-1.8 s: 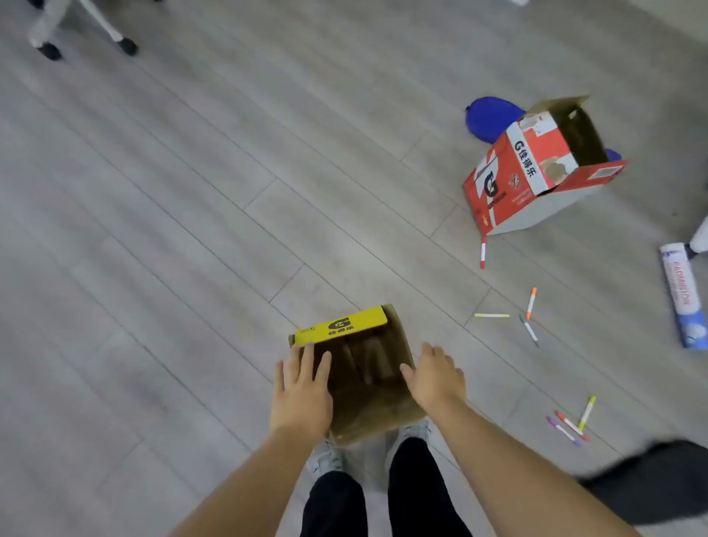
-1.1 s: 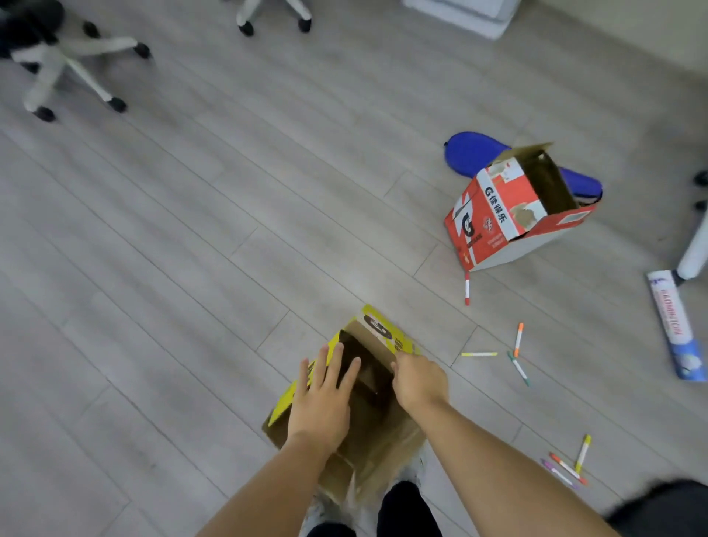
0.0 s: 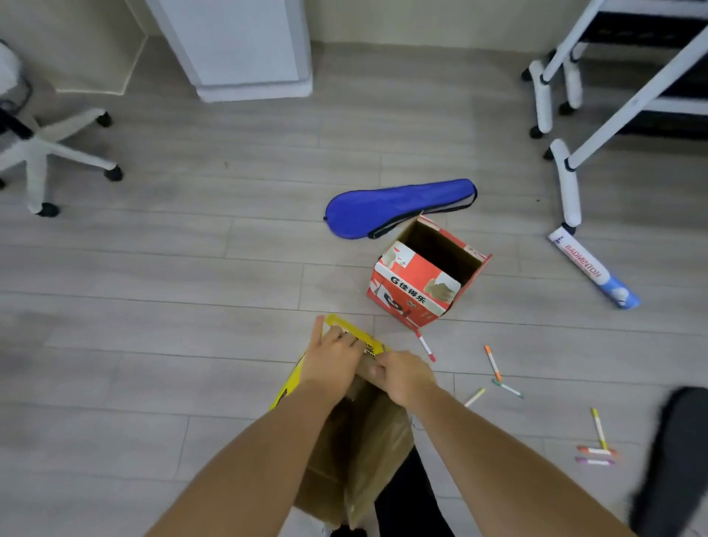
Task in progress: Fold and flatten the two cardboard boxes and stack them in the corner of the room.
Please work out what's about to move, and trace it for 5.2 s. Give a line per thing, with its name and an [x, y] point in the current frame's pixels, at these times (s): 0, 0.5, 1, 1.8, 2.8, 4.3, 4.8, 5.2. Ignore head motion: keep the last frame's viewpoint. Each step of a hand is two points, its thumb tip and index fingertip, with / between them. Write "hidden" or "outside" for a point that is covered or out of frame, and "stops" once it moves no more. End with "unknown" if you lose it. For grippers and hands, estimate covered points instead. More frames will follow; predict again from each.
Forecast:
yellow Gatorade cardboard box: [348, 426] [380, 331] [382, 320] [398, 221] outside outside outside outside
red Gatorade cardboard box: [426, 273] [426, 273] [435, 275] [490, 214] [580, 67] [477, 67] [470, 81] [431, 74]
left hand: [346, 367]/[357, 343] [375, 287]/[387, 280] [388, 272]/[387, 262] [406, 172]/[394, 139] outside outside outside outside
right hand: [373, 364]/[376, 369] [420, 280]/[422, 271] [404, 271]/[411, 278] [463, 182]/[462, 186] outside outside outside outside

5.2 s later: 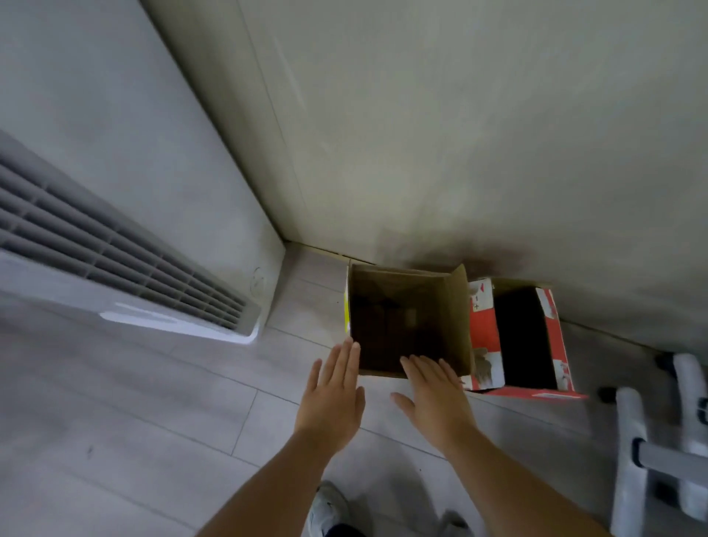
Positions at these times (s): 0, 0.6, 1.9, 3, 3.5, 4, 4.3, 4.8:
yellow Gatorade cardboard box: [407, 323] [390, 335] [324, 402] [312, 403] [306, 410] [304, 418] [308, 422] [314, 435]
left hand: [363, 383]/[354, 345] [347, 372]/[320, 342] [303, 443]/[290, 421] [243, 454]/[261, 443] [244, 458]/[258, 452] [207, 513]/[212, 486] [224, 516]/[232, 494] [232, 517]/[237, 503]
right hand: [391, 389]/[400, 357] [370, 353]/[360, 345] [314, 441]/[305, 415] [302, 428]/[292, 402] [304, 430]/[293, 404] [295, 432]/[287, 405] [292, 447]/[284, 419] [263, 494]/[256, 467]

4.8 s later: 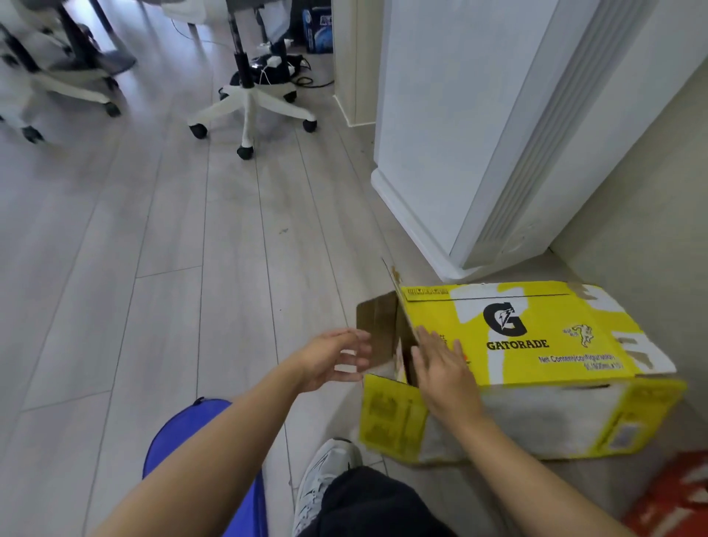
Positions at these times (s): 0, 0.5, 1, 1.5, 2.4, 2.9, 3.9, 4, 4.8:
yellow Gatorade cardboard box: [514, 365] [552, 352] [555, 347] [507, 364] [494, 382] [531, 360] [579, 369] stops
red Gatorade cardboard box: [675, 498] [675, 498] [675, 498] [675, 498] [675, 498] [675, 498] [675, 498] [675, 498] outside
left hand: [363, 338]/[369, 338] [420, 354]/[441, 334] [429, 403]/[454, 366] [356, 406]/[377, 391] [377, 415]/[423, 393] [425, 383]/[468, 369] [555, 356]/[550, 352] [626, 357]/[613, 353] outside
right hand: [414, 349]/[418, 330] [521, 328]/[513, 343] [532, 340]/[529, 344] [439, 373]/[426, 329] [403, 465]/[434, 420] [448, 433]/[474, 396] [625, 388]/[631, 374] outside outside

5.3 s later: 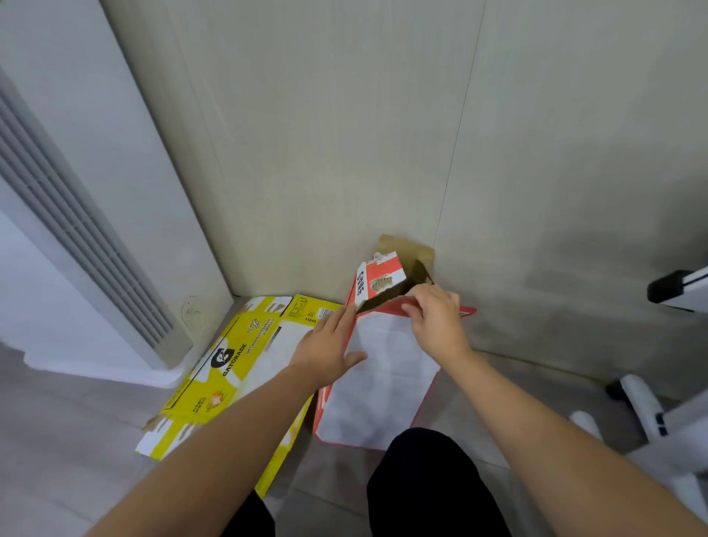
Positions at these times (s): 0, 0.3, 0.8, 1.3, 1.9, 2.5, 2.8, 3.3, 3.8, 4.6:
red Gatorade cardboard box: [385, 349] [386, 359] [450, 401] [451, 405] [449, 397] [453, 399] [449, 401] [450, 398] [450, 397] [464, 383]
left hand: [365, 351]/[350, 302] [380, 372]/[375, 326] [378, 415]/[389, 388] [355, 422]/[353, 421] [355, 430]/[362, 427] [364, 423]/[359, 404] [347, 414]/[349, 395] [342, 398]/[338, 403] [350, 442]/[349, 397] [359, 396]/[376, 380]
right hand: [411, 305]/[410, 309] [458, 318]/[458, 318] [426, 401]/[425, 374] [401, 432]/[405, 385] [398, 423]/[400, 378] [397, 424]/[401, 381] [399, 424]/[404, 381] [399, 420]/[407, 382] [398, 409]/[392, 383] [416, 347]/[414, 340]

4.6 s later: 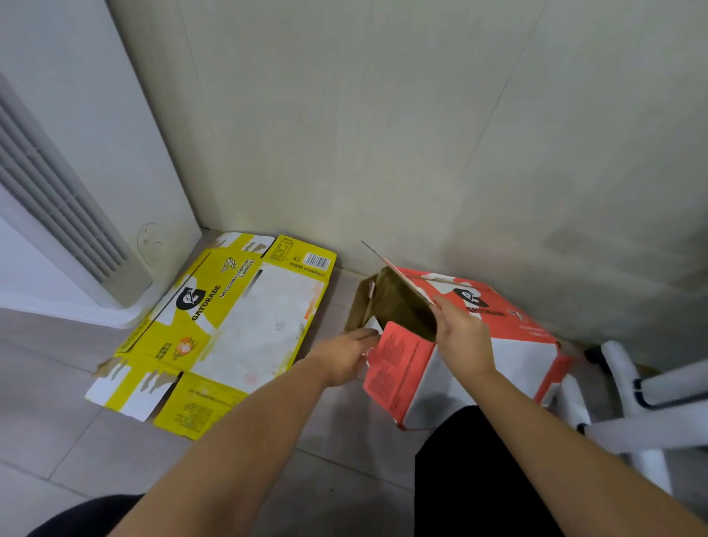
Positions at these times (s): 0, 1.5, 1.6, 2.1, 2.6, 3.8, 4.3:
red Gatorade cardboard box: [465, 343] [415, 366] [413, 367] [416, 370] [435, 368] [342, 314] [221, 319]
left hand: [361, 355]/[380, 339] [306, 368]/[319, 352] [321, 381]/[331, 368] [337, 427]/[359, 407] [357, 446]/[380, 393] [264, 421]/[303, 365] [268, 400]/[277, 358]
right hand: [438, 307]/[433, 298] [358, 387]/[362, 370] [360, 396]/[362, 376] [410, 431]/[429, 451] [443, 415]/[446, 424] [374, 355]/[377, 351] [280, 324]/[307, 309]

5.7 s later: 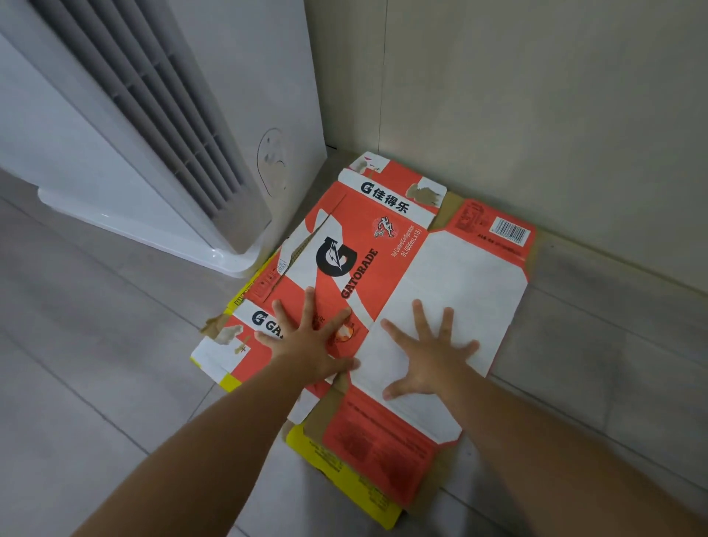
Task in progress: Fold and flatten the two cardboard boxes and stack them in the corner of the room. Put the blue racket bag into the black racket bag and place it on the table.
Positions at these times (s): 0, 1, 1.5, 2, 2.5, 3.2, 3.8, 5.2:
red Gatorade cardboard box: [376, 310] [439, 255] [439, 255] [439, 255] [439, 255] hidden hidden hidden
left hand: [361, 362]/[347, 308] [411, 450]/[398, 392] unknown
right hand: [382, 396]/[388, 317] [575, 470]/[553, 411] unknown

